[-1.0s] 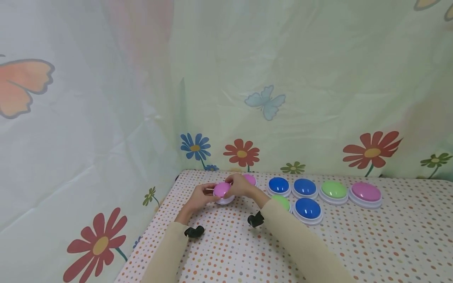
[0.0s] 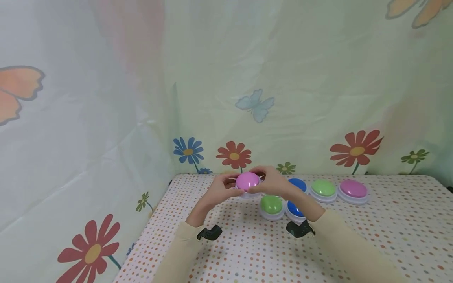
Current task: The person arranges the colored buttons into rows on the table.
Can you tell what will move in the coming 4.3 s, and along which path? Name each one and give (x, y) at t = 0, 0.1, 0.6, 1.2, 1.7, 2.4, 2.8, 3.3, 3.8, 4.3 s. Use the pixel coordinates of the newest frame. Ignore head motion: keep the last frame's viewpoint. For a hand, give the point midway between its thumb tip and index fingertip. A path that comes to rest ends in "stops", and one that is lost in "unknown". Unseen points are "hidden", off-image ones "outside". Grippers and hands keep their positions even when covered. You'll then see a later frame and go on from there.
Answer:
pink dome button with white base: (248, 182) (252, 182) (284, 186) (312, 195) (326, 202) (331, 208) (332, 210) stops
left hand: (254, 183) (258, 183) (290, 186) (316, 194) (332, 202) (337, 207) (339, 209) stops
right hand: (257, 183) (261, 182) (294, 185) (322, 193) (337, 200) (342, 206) (343, 208) stops

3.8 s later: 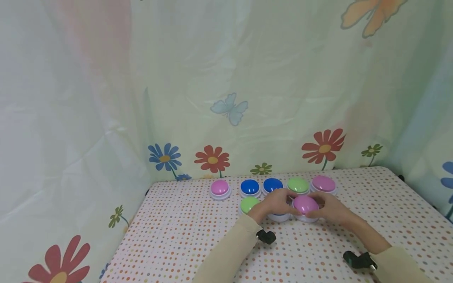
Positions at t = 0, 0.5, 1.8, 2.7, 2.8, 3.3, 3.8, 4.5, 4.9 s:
left hand: (311, 206) (312, 205) (278, 191) (238, 181) (235, 181) (226, 181) (226, 186) (227, 185) (228, 183)
right hand: (315, 205) (316, 205) (286, 186) (243, 181) (239, 180) (233, 179) stops

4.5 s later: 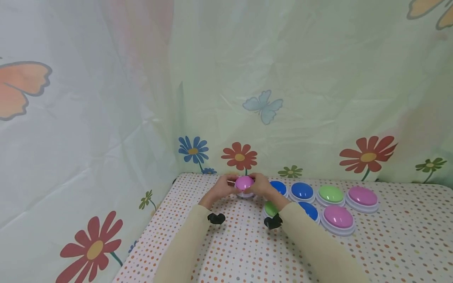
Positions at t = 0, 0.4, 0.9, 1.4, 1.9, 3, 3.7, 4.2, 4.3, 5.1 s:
pink dome button with white base: (244, 185) (246, 182) (251, 179) (267, 181) (291, 186) (343, 201) (368, 210) (375, 215) (376, 215) (375, 219)
left hand: (251, 184) (252, 182) (256, 180) (271, 182) (296, 187) (348, 202) (370, 208) (378, 213) (378, 214) (379, 218)
right hand: (256, 184) (257, 181) (262, 179) (277, 181) (302, 185) (354, 202) (380, 210) (389, 214) (389, 215) (389, 218)

